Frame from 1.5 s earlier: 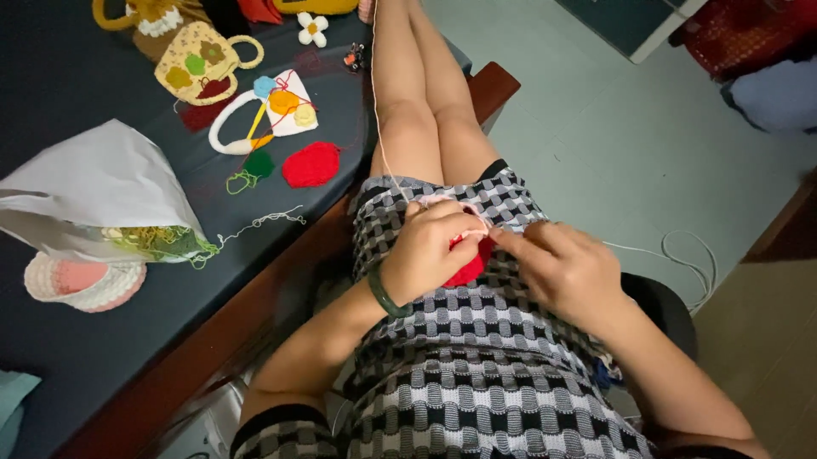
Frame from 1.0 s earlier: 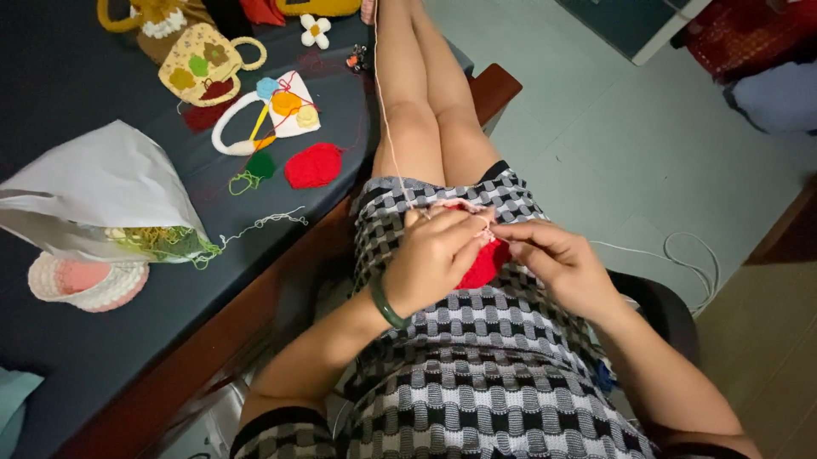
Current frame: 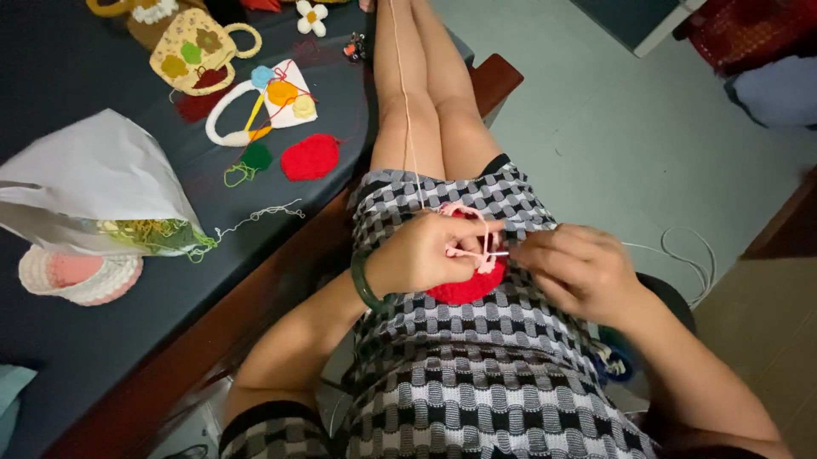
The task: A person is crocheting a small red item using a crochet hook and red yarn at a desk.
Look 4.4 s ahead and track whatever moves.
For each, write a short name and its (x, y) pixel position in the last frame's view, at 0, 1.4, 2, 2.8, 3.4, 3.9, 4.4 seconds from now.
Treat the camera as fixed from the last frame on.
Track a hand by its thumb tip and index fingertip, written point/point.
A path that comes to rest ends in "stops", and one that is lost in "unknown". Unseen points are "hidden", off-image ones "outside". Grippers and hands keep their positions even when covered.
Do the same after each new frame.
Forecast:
red crochet pouch with pink trim: (467, 265) (472, 259) (464, 259) (473, 253) (476, 237) (471, 253) (472, 233)
crochet hook with yellow handle: (504, 254) (514, 242) (496, 246) (497, 230) (507, 238) (498, 240) (506, 231)
left hand: (472, 266)/(496, 230) (483, 251)/(494, 207) (475, 252)/(494, 219) (479, 241)/(495, 213) (484, 241)/(490, 220) (469, 242)/(487, 209) (481, 244)/(501, 228)
right hand: (530, 262)/(514, 259) (518, 251)/(505, 229) (531, 263)/(504, 249) (520, 255)/(499, 231) (515, 249)/(499, 229) (531, 253)/(502, 241) (518, 247)/(503, 227)

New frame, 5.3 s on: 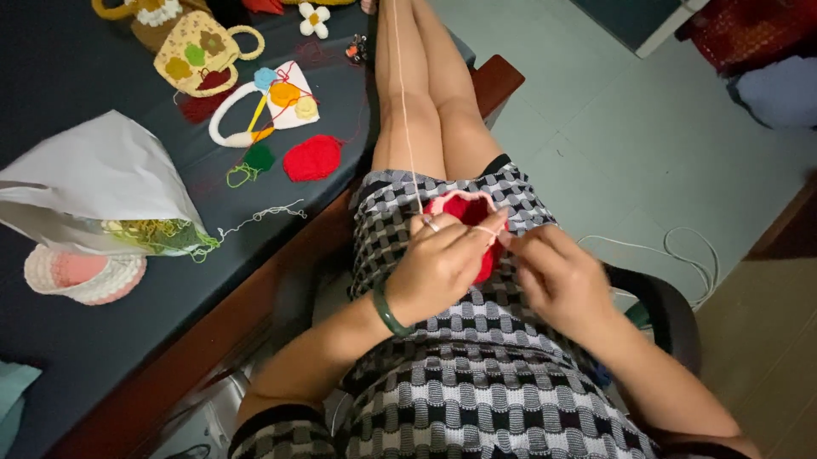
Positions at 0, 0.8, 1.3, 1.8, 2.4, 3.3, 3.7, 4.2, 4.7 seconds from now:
red crochet pouch with pink trim: (471, 232) (477, 260) (475, 247) (472, 273) (477, 279) (458, 243) (484, 239) (478, 268) (471, 276)
crochet hook with yellow handle: (508, 242) (508, 250) (506, 244) (521, 253) (530, 262) (517, 253) (521, 241) (520, 253) (508, 256)
pink yarn strand: (407, 134) (414, 135) (411, 134) (412, 139) (420, 140) (421, 135) (431, 129) (443, 127) (437, 135)
left hand: (480, 246)/(502, 216) (492, 252)/(509, 225) (496, 253)/(503, 206) (483, 264)/(498, 212) (486, 277)/(516, 239) (498, 252)/(519, 233) (485, 239)/(512, 200) (475, 238)/(476, 225) (490, 237)/(505, 225)
right hand: (520, 257)/(508, 253) (528, 261)/(507, 250) (510, 250)/(508, 229) (522, 264)/(532, 239) (537, 269)/(537, 245) (528, 262)/(507, 235) (532, 251)/(517, 227) (532, 263)/(508, 244) (527, 268)/(499, 254)

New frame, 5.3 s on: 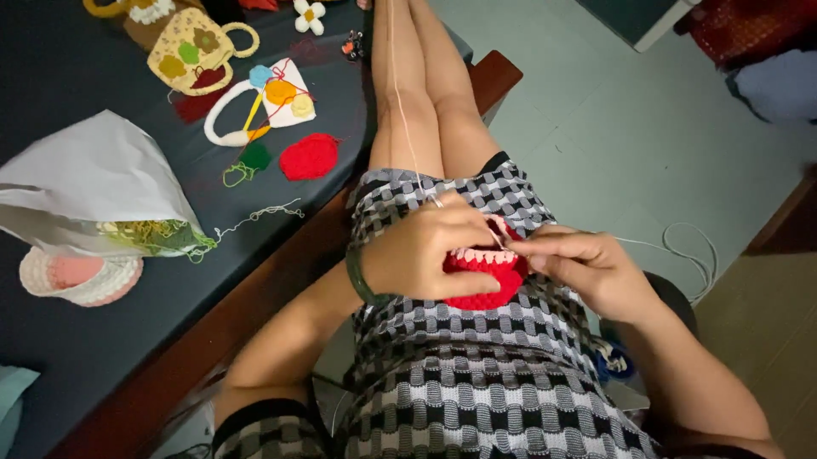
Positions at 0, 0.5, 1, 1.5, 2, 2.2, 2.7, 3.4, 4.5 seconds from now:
red crochet pouch with pink trim: (484, 272) (477, 268) (475, 263) (480, 236) (483, 255) (474, 266) (474, 268) (476, 244) (466, 269)
crochet hook with yellow handle: (513, 250) (513, 257) (508, 255) (511, 242) (510, 233) (508, 243) (512, 244) (506, 248) (503, 263)
left hand: (496, 273)/(502, 251) (492, 257)/(499, 260) (487, 256)/(492, 262) (495, 243)/(490, 245) (499, 243)/(503, 228) (495, 248)/(504, 240) (488, 250)/(493, 236) (494, 252)/(496, 208) (468, 271)/(500, 242)
right hand: (535, 263)/(509, 248) (562, 271)/(518, 258) (554, 271)/(509, 257) (542, 263)/(520, 249) (544, 254)/(519, 234) (549, 261)/(518, 242) (533, 252)/(504, 239) (508, 258)/(502, 233) (527, 269)/(513, 266)

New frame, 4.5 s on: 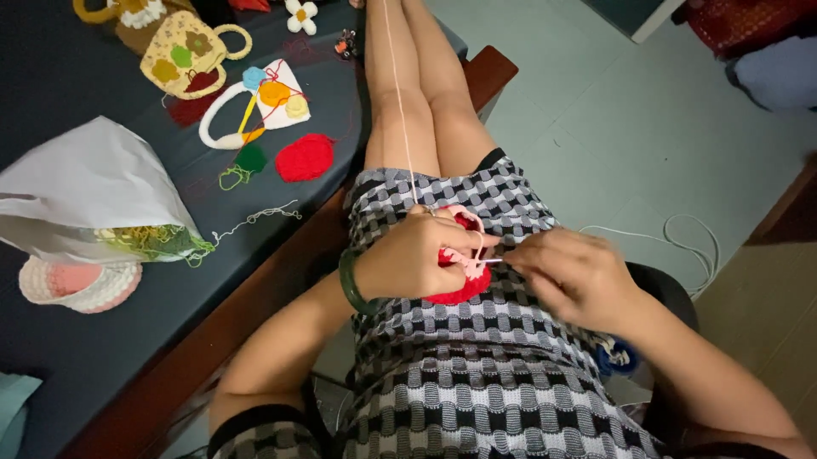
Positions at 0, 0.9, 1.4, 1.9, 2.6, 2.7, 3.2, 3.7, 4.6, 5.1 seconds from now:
red crochet pouch with pink trim: (461, 268) (452, 264) (464, 227) (465, 223) (468, 232) (469, 230) (476, 247) (468, 257) (457, 270) (449, 280)
crochet hook with yellow handle: (498, 260) (486, 245) (494, 229) (496, 231) (498, 228) (497, 224) (491, 212) (496, 231) (490, 242) (490, 252)
left hand: (463, 269)/(495, 240) (465, 248)/(471, 245) (467, 238)/(466, 233) (469, 232)/(471, 226) (481, 230)/(488, 222) (485, 228)/(491, 217) (486, 227)/(487, 202) (479, 239)/(490, 232) (476, 252)/(481, 237) (466, 265)/(486, 252)
right hand: (523, 266)/(508, 264) (522, 256)/(493, 244) (522, 250)/(499, 235) (527, 251)/(501, 235) (526, 251)/(501, 234) (519, 244)/(498, 228) (521, 231)/(499, 213) (514, 245)/(492, 226) (512, 253)/(496, 240) (517, 259)/(499, 252)

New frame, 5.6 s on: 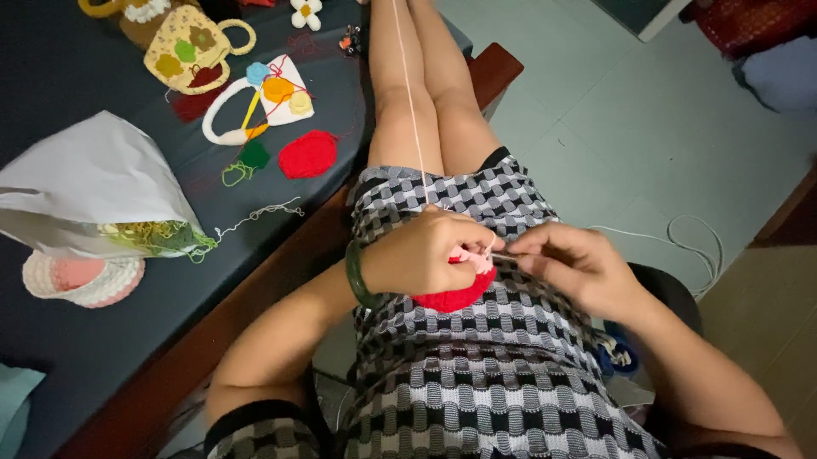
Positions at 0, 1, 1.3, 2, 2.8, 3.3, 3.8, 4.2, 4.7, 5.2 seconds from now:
red crochet pouch with pink trim: (460, 278) (466, 268) (464, 269) (477, 227) (470, 252) (468, 229) (474, 236) (471, 259) (477, 253) (480, 222)
crochet hook with yellow handle: (508, 256) (509, 249) (499, 246) (505, 226) (503, 228) (496, 226) (493, 224) (500, 242) stops
pink yarn strand: (416, 134) (405, 132) (406, 131) (413, 125) (403, 130) (401, 126) (406, 129) (404, 131) (413, 131) (417, 132)
left hand: (472, 265)/(497, 251) (480, 252)/(483, 248) (477, 249)/(482, 250) (492, 230)/(495, 219) (482, 236)/(490, 222) (481, 227)/(479, 220) (487, 237)/(484, 225) (481, 249)/(483, 245) (487, 238)/(498, 217) (495, 235)/(498, 214)
right hand: (524, 266)/(509, 255) (529, 259)/(506, 245) (538, 263)/(512, 248) (529, 248)/(504, 227) (527, 242)/(511, 232) (516, 245)/(494, 218) (516, 244)/(499, 224) (525, 256)/(496, 238) (516, 243)/(494, 228) (507, 243)/(501, 225)

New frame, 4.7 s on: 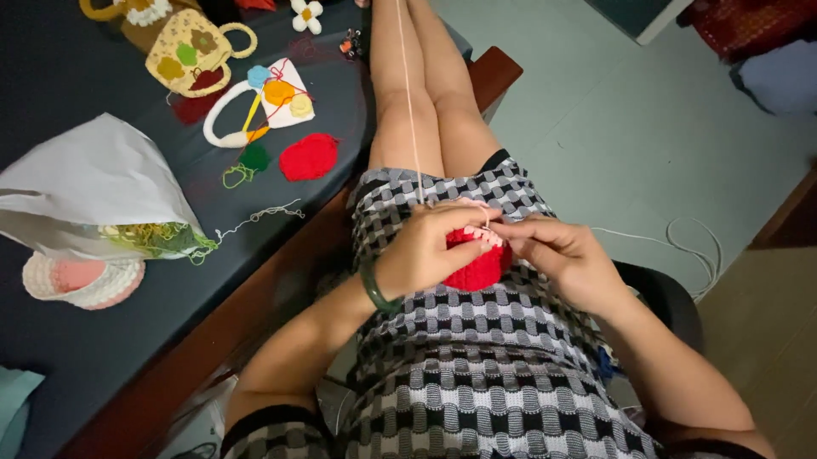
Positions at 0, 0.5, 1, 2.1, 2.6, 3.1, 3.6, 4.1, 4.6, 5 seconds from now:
red crochet pouch with pink trim: (476, 255) (480, 224) (466, 265) (472, 267) (472, 255) (465, 249) (455, 211) (464, 260) (470, 256) (488, 311)
crochet hook with yellow handle: (500, 232) (500, 238) (496, 242) (506, 247) (504, 244) (495, 240) (497, 227) (490, 242) (498, 246) (524, 345)
pink yarn strand: (412, 134) (417, 135) (406, 138) (415, 138) (400, 139) (400, 136) (405, 133) (400, 138) (400, 128) (409, 154)
left hand: (486, 240)/(497, 219) (494, 237)/(497, 216) (474, 248)/(488, 227) (487, 250)/(502, 230) (469, 249)/(471, 246) (474, 244)/(474, 244) (484, 232)/(484, 224) (474, 244)/(483, 243) (474, 249)/(481, 231) (482, 338)/(527, 317)
right hand: (516, 245)/(494, 230) (506, 245)/(500, 227) (516, 253)/(504, 242) (518, 256)/(498, 239) (520, 251)/(497, 238) (530, 255)/(505, 241) (509, 236)/(491, 222) (526, 253)/(498, 241) (517, 254)/(490, 240) (564, 344)/(519, 336)

